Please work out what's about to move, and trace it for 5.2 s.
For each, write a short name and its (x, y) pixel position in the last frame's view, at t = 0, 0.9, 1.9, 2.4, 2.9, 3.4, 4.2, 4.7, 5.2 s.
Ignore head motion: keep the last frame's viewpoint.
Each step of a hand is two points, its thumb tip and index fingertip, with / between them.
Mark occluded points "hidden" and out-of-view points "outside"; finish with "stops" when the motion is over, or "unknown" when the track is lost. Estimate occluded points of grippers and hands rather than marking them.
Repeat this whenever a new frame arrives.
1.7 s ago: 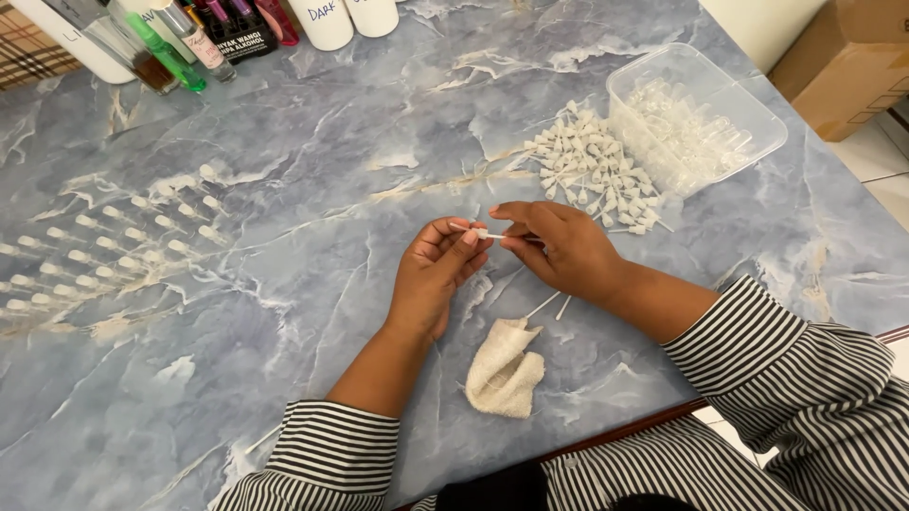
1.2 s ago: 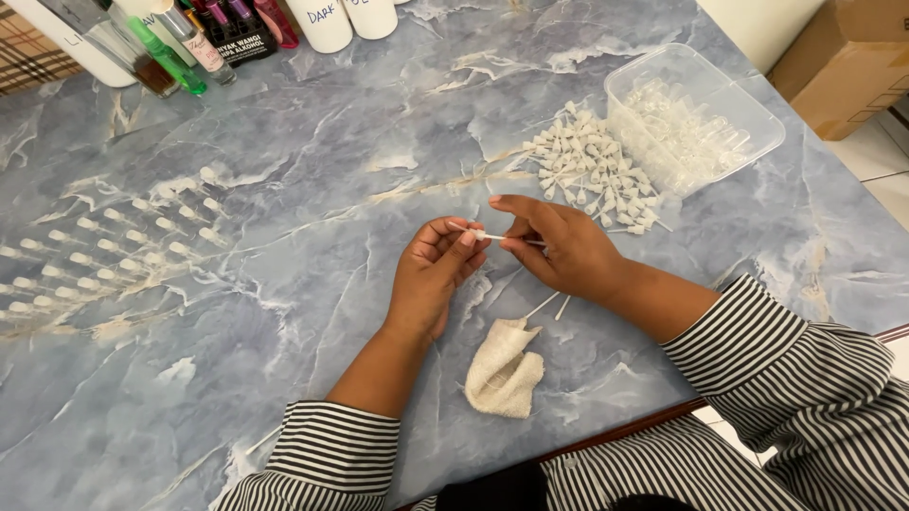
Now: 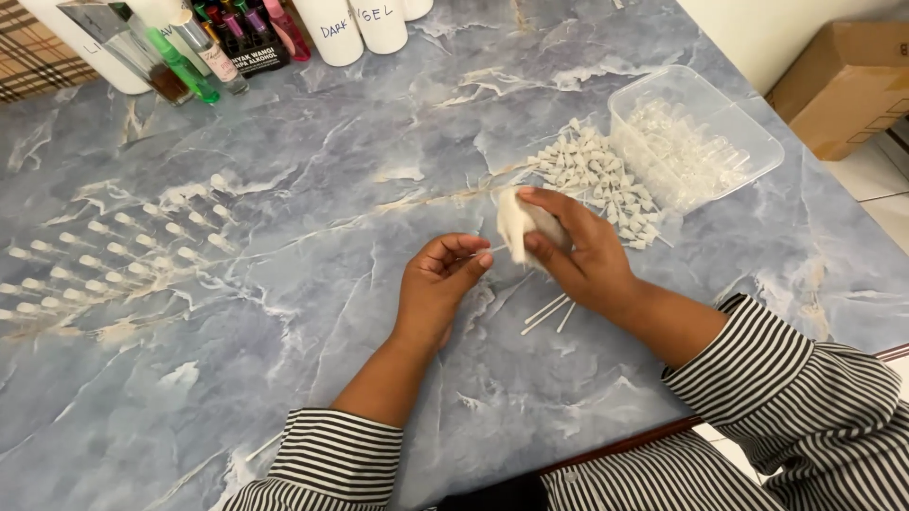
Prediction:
cream cloth: (523, 224) (513, 252) (477, 343) (478, 368) stops
small clear vial with white cap: (484, 251) (487, 258) (453, 236) (441, 203) (465, 177) (462, 204) (458, 192) (450, 184) (453, 181)
left hand: (492, 258)/(479, 242) (491, 254)/(488, 258) (456, 236)/(441, 225) (456, 215)/(418, 173) (457, 212)/(447, 171) (463, 222)/(462, 203) (455, 206)/(447, 181) (444, 201)/(427, 181) (449, 201)/(443, 179)
right hand: (526, 239)/(528, 193) (518, 257)/(508, 236) (485, 351)/(470, 332) (462, 211)/(444, 197) (468, 175)/(470, 160) (464, 194)/(467, 190) (467, 184)/(464, 173) (468, 174)/(467, 165) (460, 187)/(459, 164)

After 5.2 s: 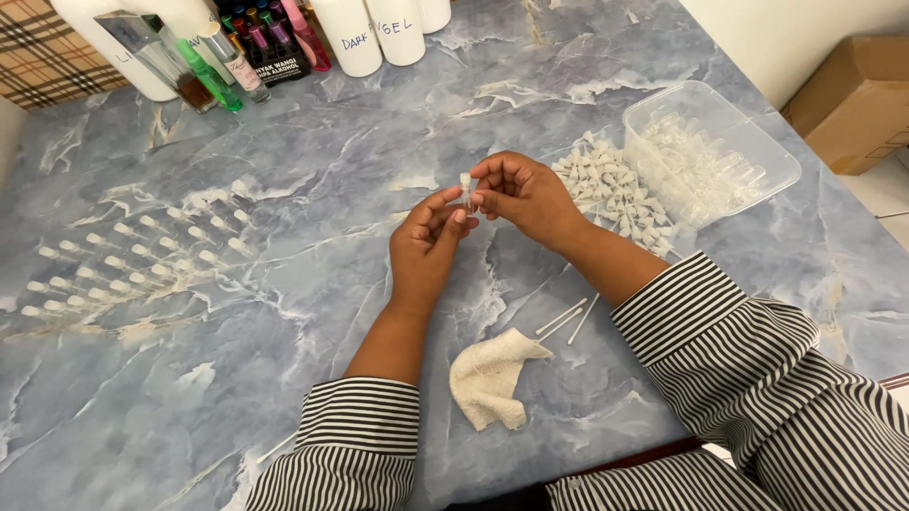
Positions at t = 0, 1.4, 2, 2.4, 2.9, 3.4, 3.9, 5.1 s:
small clear vial with white cap: (467, 192) (457, 192) (457, 202) (450, 203) (256, 231) outside outside outside
left hand: (463, 211)/(458, 190) (460, 211)/(451, 190) (461, 214)/(457, 193) (453, 212)/(450, 191) (294, 231)/(281, 210) (20, 394)/outside (42, 363)/(25, 356) (53, 359)/(31, 351)
right hand: (474, 197)/(473, 175) (468, 204)/(469, 192) (469, 211)/(467, 196) (468, 209)/(467, 191) (298, 224)/(298, 209) (65, 382)/(9, 362) (71, 371)/(30, 336) (69, 375)/(38, 338)

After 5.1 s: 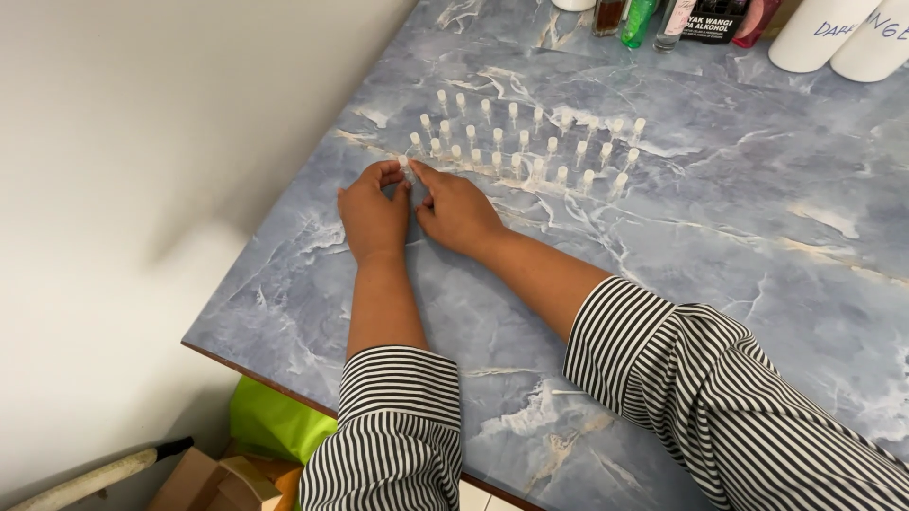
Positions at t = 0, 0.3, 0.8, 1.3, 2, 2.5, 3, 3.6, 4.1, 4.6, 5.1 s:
left hand: (405, 186)/(398, 170) (406, 190)/(392, 171) (392, 188)/(396, 174) (736, 298)/(761, 309) outside outside outside outside outside outside outside
right hand: (421, 209)/(415, 163) (430, 202)/(424, 159) (471, 238)/(459, 238) outside outside outside outside outside outside outside outside

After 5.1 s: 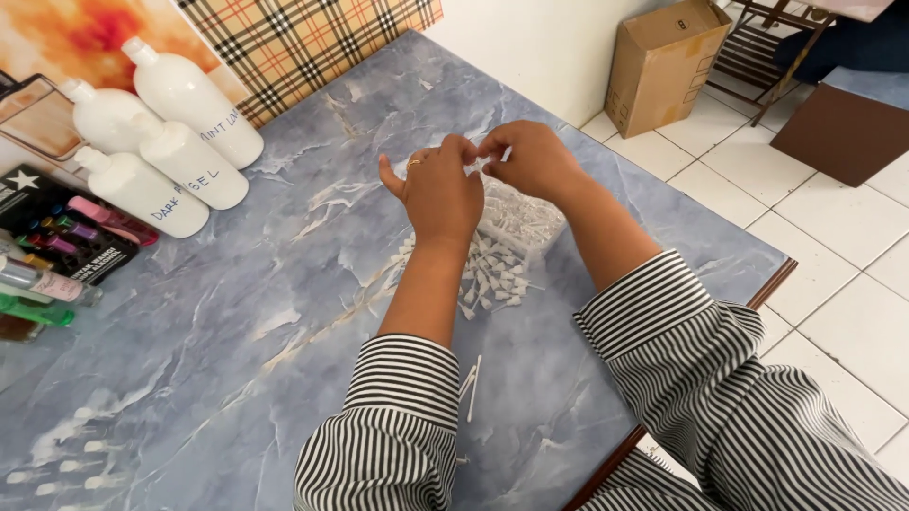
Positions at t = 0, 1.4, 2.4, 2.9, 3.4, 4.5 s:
small clear uncapped vial: (479, 165) (354, 347) (346, 344) stops
left hand: (471, 177)/(468, 161) (353, 353)/(345, 331) (344, 355)/(330, 331) stops
right hand: (490, 166)/(484, 154) (369, 360)/(362, 340) (364, 357)/(355, 331) (363, 351)/(348, 324) (365, 336)/(356, 323) (365, 332)/(356, 322)

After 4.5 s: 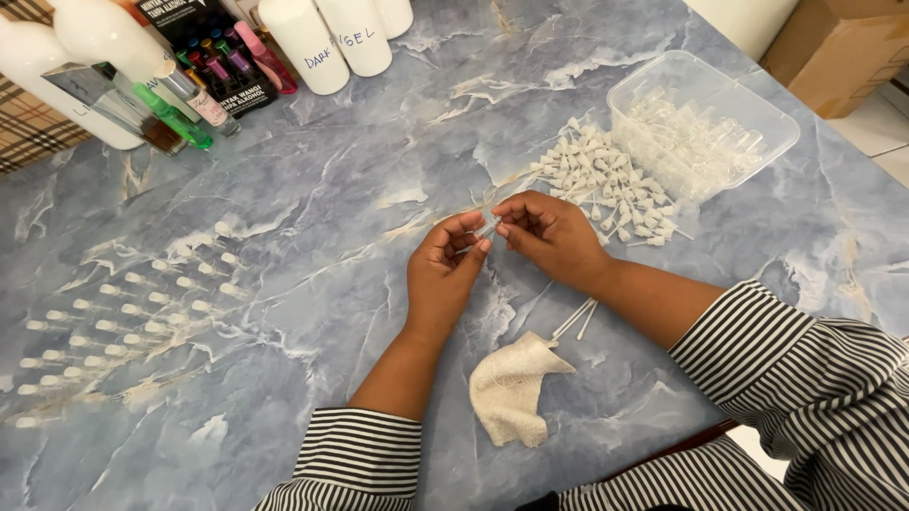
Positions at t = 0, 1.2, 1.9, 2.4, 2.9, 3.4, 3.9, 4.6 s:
small clear uncapped vial: (486, 229) (483, 229) (488, 226) (489, 224) (488, 224) (486, 226) (479, 227) (432, 250)
left hand: (488, 243)/(476, 216) (486, 242)/(472, 215) (479, 230)/(480, 212) (483, 231)/(482, 212) (482, 235)/(479, 215) (479, 239)/(474, 216) (476, 240)/(468, 217) (432, 262)/(423, 239)
right hand: (502, 227)/(496, 215) (500, 231)/(493, 216) (501, 222)/(501, 210) (498, 219)/(498, 208) (499, 224)/(498, 211) (498, 224)/(498, 212) (486, 222)/(482, 209) (442, 252)/(430, 235)

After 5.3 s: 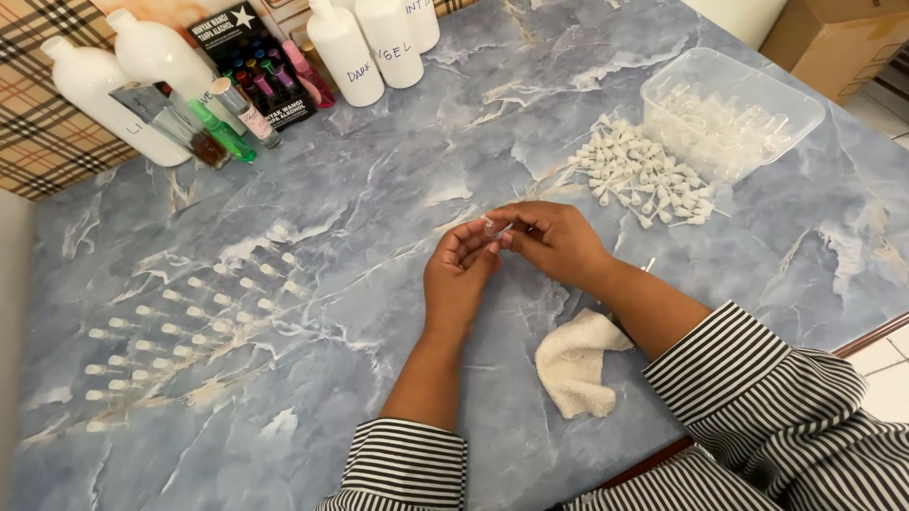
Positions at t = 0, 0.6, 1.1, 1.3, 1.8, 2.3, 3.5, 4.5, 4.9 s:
small clear uncapped vial: (493, 231) (495, 235) (494, 238) (495, 240) (492, 236) (495, 236) (491, 246) (436, 278) (421, 275)
left hand: (497, 246)/(485, 222) (498, 246)/(490, 223) (497, 249)/(490, 227) (497, 251)/(489, 228) (494, 249)/(486, 224) (497, 249)/(487, 227) (499, 249)/(487, 233) (447, 285)/(434, 263) (436, 281)/(421, 262)
right hand: (506, 231)/(492, 214) (510, 232)/(495, 219) (507, 234)/(491, 224) (506, 235)/(491, 225) (506, 236)/(489, 220) (508, 236)/(495, 223) (495, 250)/(488, 239) (464, 261)/(452, 242) (453, 278)/(439, 258)

